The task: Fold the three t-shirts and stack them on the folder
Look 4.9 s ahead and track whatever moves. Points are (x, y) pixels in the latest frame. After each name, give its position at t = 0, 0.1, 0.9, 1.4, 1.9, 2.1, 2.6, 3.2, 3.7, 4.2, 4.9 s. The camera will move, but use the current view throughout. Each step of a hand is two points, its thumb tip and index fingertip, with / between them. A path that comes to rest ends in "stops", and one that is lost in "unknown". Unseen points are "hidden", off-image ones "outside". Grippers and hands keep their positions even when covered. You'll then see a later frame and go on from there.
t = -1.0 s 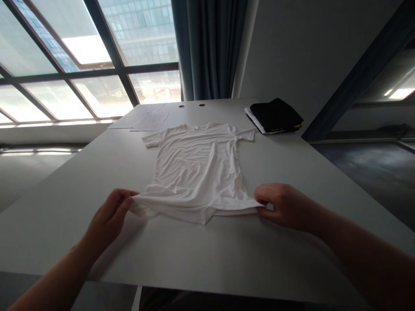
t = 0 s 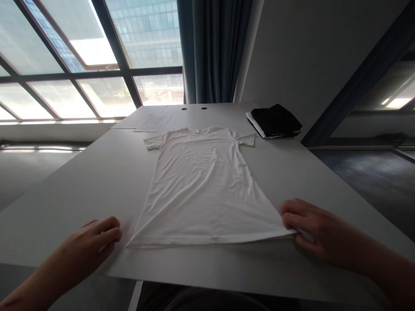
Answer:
white t-shirt: (202, 177) (202, 178) (203, 179) (206, 178) (205, 180) (205, 181) (202, 179) (203, 180) (202, 188) stops
right hand: (295, 232)/(291, 236) (292, 237)/(293, 242) (263, 206)/(265, 212) (222, 179)/(224, 165) (230, 180)/(231, 165) (230, 180)/(232, 165) (229, 227)/(219, 200) (243, 262)/(221, 223) (246, 142)/(246, 144) (254, 141)/(256, 140) (252, 137)/(253, 132)

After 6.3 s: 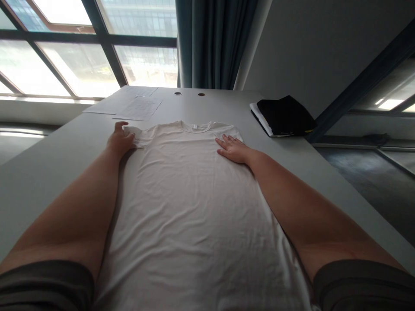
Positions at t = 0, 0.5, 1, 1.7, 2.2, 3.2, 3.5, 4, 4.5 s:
left hand: (133, 135)/(126, 125) (133, 133)/(130, 130) (161, 134)/(162, 119) (166, 150)/(159, 148) unknown

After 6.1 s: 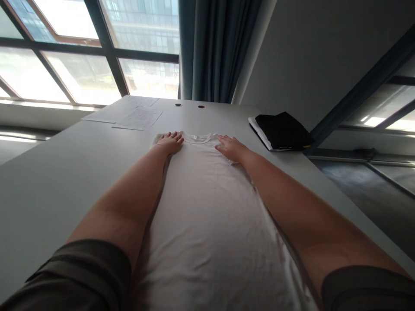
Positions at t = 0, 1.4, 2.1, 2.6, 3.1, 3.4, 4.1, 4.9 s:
white t-shirt: (202, 205) (201, 204) (200, 204) (198, 205) (194, 208) (195, 222) (186, 223) (187, 219)
right hand: (215, 148)/(216, 138) (211, 140)/(213, 135) (210, 140)/(213, 134) (210, 140)/(212, 134) (215, 136)/(216, 136) (211, 139)/(213, 139) (149, 144)/(153, 138) (166, 128)/(164, 130)

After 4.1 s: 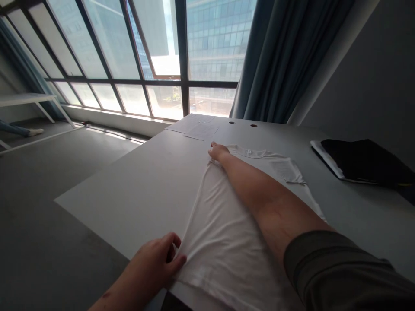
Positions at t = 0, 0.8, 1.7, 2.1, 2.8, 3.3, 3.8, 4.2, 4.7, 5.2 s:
white t-shirt: (240, 220) (244, 215) (259, 219) (247, 213) (254, 214) (253, 208) (251, 205) (255, 209) (249, 203) (241, 205)
left hand: (179, 256)/(177, 251) (190, 260)/(184, 263) (243, 299)/(251, 256) (210, 280)/(222, 242) (209, 254)/(220, 237) outside outside outside outside (237, 297)/(234, 289)
right hand: (211, 151)/(213, 147) (227, 140)/(223, 142) (234, 155)/(235, 150) (229, 151)/(232, 146) (289, 160)/(284, 158) (291, 166)/(288, 165) (285, 164)/(288, 163) (289, 160)/(291, 156) (275, 149)/(275, 145) (255, 153)/(253, 153)

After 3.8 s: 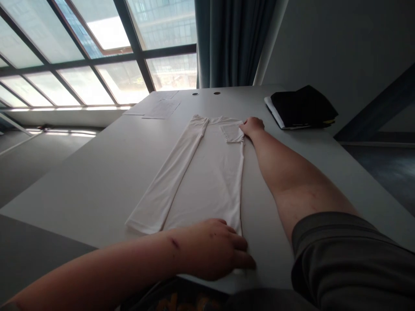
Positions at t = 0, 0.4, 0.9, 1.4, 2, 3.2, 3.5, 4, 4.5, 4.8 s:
white t-shirt: (204, 170) (205, 172) (196, 169) (193, 172) (192, 171) (188, 171) (189, 171) (191, 176) (191, 169) (196, 164)
left hand: (238, 271)/(249, 269) (244, 270)/(251, 272) (201, 260)/(201, 259) (170, 242)/(166, 237) (174, 240)/(182, 238) (135, 213)/(150, 206) (137, 207)/(157, 202) (149, 231)/(166, 233) (160, 186)/(164, 185) (172, 172)/(172, 171)
right hand: (241, 126)/(244, 125) (242, 121)/(244, 117) (228, 113)/(227, 109) (211, 121)/(211, 122) (207, 125)/(208, 121) (203, 228)/(189, 219) (206, 234)/(186, 223) (220, 253)/(201, 243) (220, 193)/(227, 199) (221, 173)/(223, 174)

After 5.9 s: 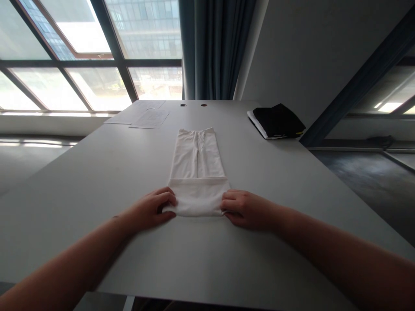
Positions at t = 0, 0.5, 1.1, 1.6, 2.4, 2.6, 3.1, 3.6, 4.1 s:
white t-shirt: (198, 174) (199, 177) (202, 197) (202, 199) (203, 197) (203, 198) (203, 202) stops
left hand: (172, 214)/(174, 209) (172, 218)/(176, 222) (176, 190)/(178, 191) (181, 144)/(182, 141) (184, 135)/(180, 130) (178, 156)/(177, 144) (173, 178)/(176, 179) (189, 163)/(192, 159) (191, 165)/(193, 157)
right hand: (228, 213)/(226, 215) (237, 217)/(233, 221) (226, 200)/(226, 202) (212, 142)/(210, 140) (214, 135)/(216, 129) (221, 150)/(219, 137) (226, 172)/(224, 173) (215, 162)/(212, 159) (210, 167)/(209, 155)

